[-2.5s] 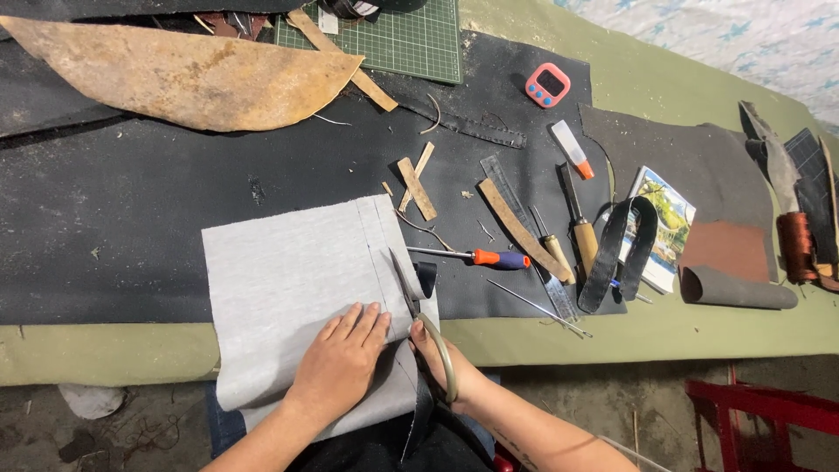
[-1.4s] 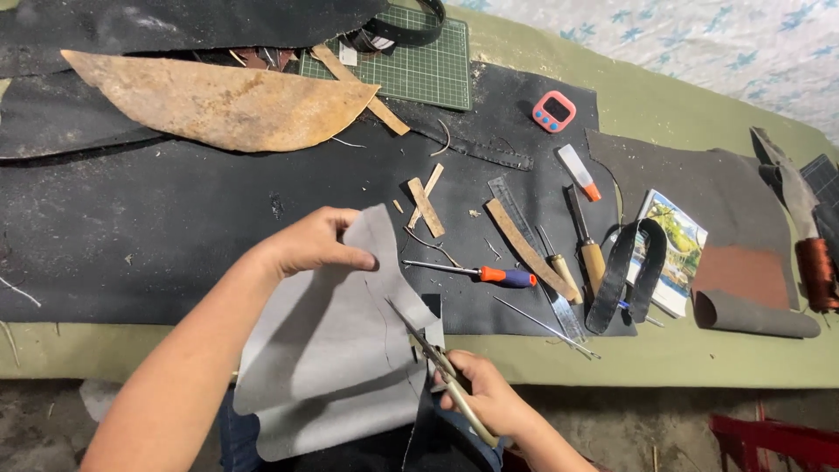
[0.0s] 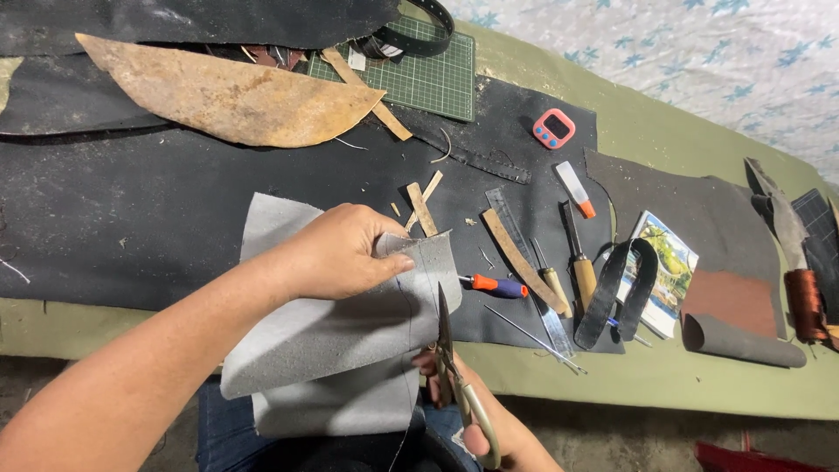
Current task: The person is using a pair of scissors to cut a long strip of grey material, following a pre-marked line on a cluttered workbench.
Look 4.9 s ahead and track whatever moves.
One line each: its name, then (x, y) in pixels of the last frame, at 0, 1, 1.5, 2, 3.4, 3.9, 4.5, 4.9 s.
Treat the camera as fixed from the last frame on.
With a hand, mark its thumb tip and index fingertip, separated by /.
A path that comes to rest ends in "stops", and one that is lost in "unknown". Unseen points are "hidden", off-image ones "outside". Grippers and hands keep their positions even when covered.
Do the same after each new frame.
left hand: (409, 263)/(409, 266) (410, 264)/(401, 278) (407, 264)/(397, 277) (407, 260)/(385, 271) (418, 277)/(414, 291) (416, 280)/(416, 285) (413, 280)/(404, 288) (415, 285)/(405, 295)
right hand: (483, 436)/(415, 358) (476, 421)/(438, 405) (463, 406)/(443, 401) (470, 412)/(419, 379) (478, 404)/(438, 395) (476, 416)/(413, 363) (481, 438)/(417, 365) (483, 434)/(424, 379)

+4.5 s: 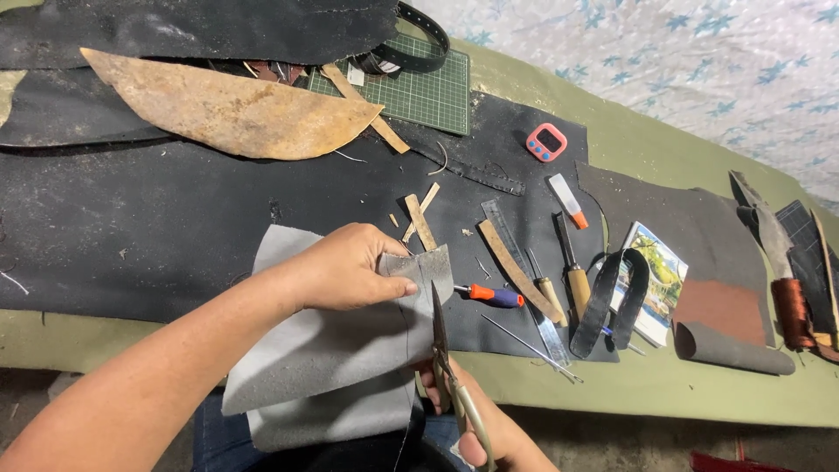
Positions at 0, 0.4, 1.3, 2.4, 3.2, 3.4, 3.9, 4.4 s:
large grey sheet of material: (332, 345) (332, 347) (334, 352) (340, 357) (341, 362) (343, 360) (348, 368) (362, 367)
left hand: (412, 290)/(403, 298) (414, 295)/(405, 304) (412, 289)/(402, 299) (417, 290)/(389, 299) (421, 295)/(402, 303) (418, 282)/(399, 293) (423, 291)/(417, 306) (432, 292)/(411, 303)
right hand: (480, 445)/(416, 374) (482, 442)/(423, 389) (455, 414)/(433, 404) (450, 405)/(417, 370) (443, 397)/(437, 399) (448, 395)/(433, 393) (462, 397)/(421, 358) (458, 380)/(441, 382)

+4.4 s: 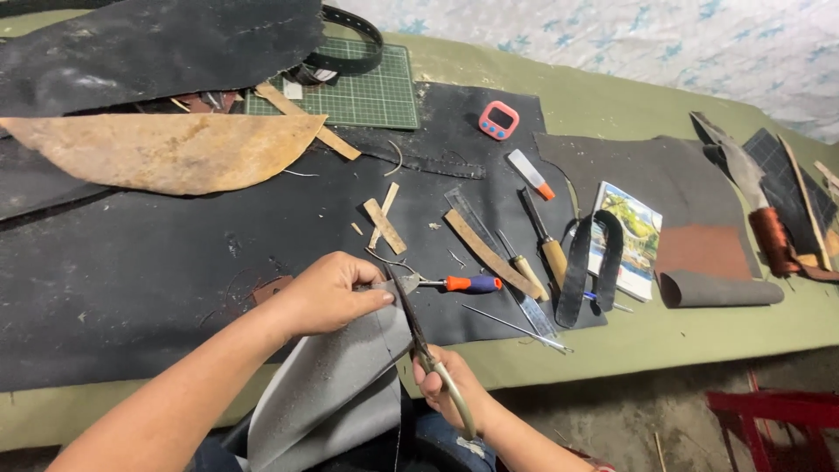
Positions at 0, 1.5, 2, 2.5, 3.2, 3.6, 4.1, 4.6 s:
metal scissors: (425, 354) (438, 322) (458, 336) (441, 340) (438, 342) (439, 341) (392, 332) (349, 334)
large grey sheet of material: (330, 384) (330, 372) (259, 307) (237, 287) (209, 263) (203, 264) (210, 265) (213, 256)
left hand: (390, 295)/(370, 310) (355, 269)/(361, 279) (141, 135)/(139, 139) unknown
right hand: (431, 378)/(421, 380) (426, 332)/(425, 345) (443, 350)/(460, 353) (438, 359)/(452, 343) (433, 362)/(452, 345) (434, 361)/(451, 346) (376, 366)/(399, 345) (370, 359)/(371, 338)

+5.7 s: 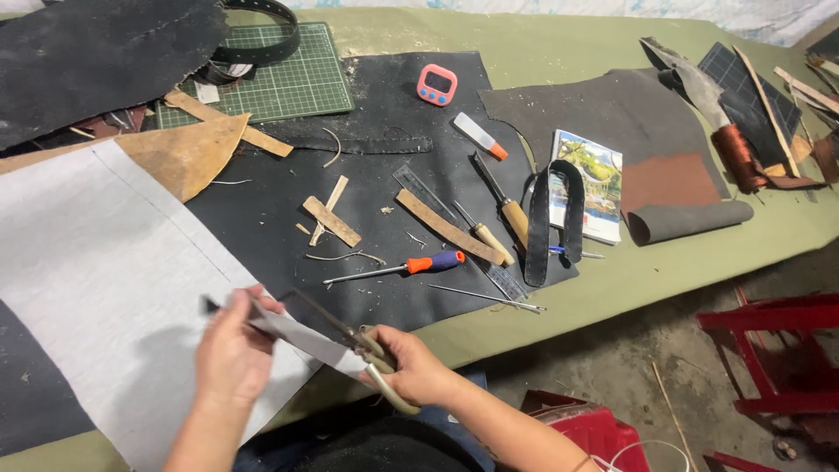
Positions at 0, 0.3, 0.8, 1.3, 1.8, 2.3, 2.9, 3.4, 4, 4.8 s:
metal scissors: (362, 344) (389, 315) (486, 186) (448, 258) (435, 294) (396, 320) (342, 312) (325, 319) (340, 288) (373, 310)
large grey sheet of material: (125, 302) (125, 302) (125, 302) (153, 294) (165, 284) (180, 275) (172, 264) (171, 264) (178, 272) (193, 274)
narrow grey and black strip: (308, 341) (276, 318) (451, 225) (433, 218) stops
left hand: (239, 294)/(261, 292) (102, 292)/(130, 285) (67, 378)/(31, 367) (78, 387)/(54, 373) (147, 320)/(133, 308) (90, 326)/(62, 316) (245, 402)/(242, 390) (269, 410)/(257, 386) (323, 401)/(325, 371) (306, 352)/(332, 354)
right hand: (359, 379)/(368, 358) (393, 341)/(391, 326) (470, 210)/(488, 196) (432, 283)/(439, 272) (424, 317)/(426, 308) (397, 347)/(400, 328) (346, 345)/(359, 315) (338, 346)/(345, 320) (319, 326)/(331, 305) (354, 317)/(357, 304)

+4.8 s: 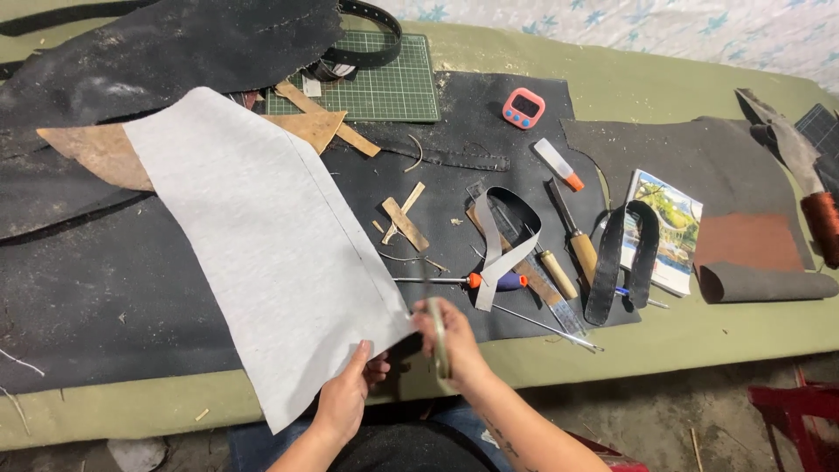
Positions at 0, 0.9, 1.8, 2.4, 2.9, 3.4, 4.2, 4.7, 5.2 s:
metal scissors: (434, 315) (461, 406) (452, 407) (455, 396) (451, 413) (437, 388) (433, 381) stops
left hand: (365, 342)/(386, 349) (392, 332)/(408, 347) (391, 336)/(405, 352) (394, 337)/(404, 358) (393, 339)/(402, 361) (394, 341)/(406, 361) stops
right hand: (415, 318)/(419, 306) (485, 464)/(460, 433) (469, 470)/(454, 423) (468, 457)/(451, 415) (461, 464)/(445, 422) (442, 441)/(432, 406) (453, 418)/(425, 400) (459, 417)/(422, 401) (459, 412)/(422, 402)

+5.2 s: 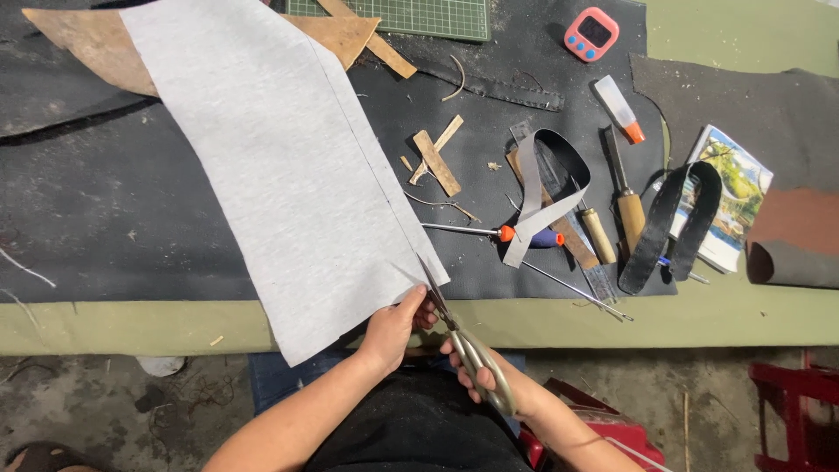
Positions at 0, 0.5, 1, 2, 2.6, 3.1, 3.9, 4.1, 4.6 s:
right hand: (484, 370)/(441, 351) (471, 356)/(450, 355) (472, 358)/(450, 355) (473, 358)/(450, 356) (473, 352)/(448, 353) (472, 362)/(445, 352) (469, 350)/(450, 360) (477, 359)/(443, 355) (477, 355)/(450, 359)

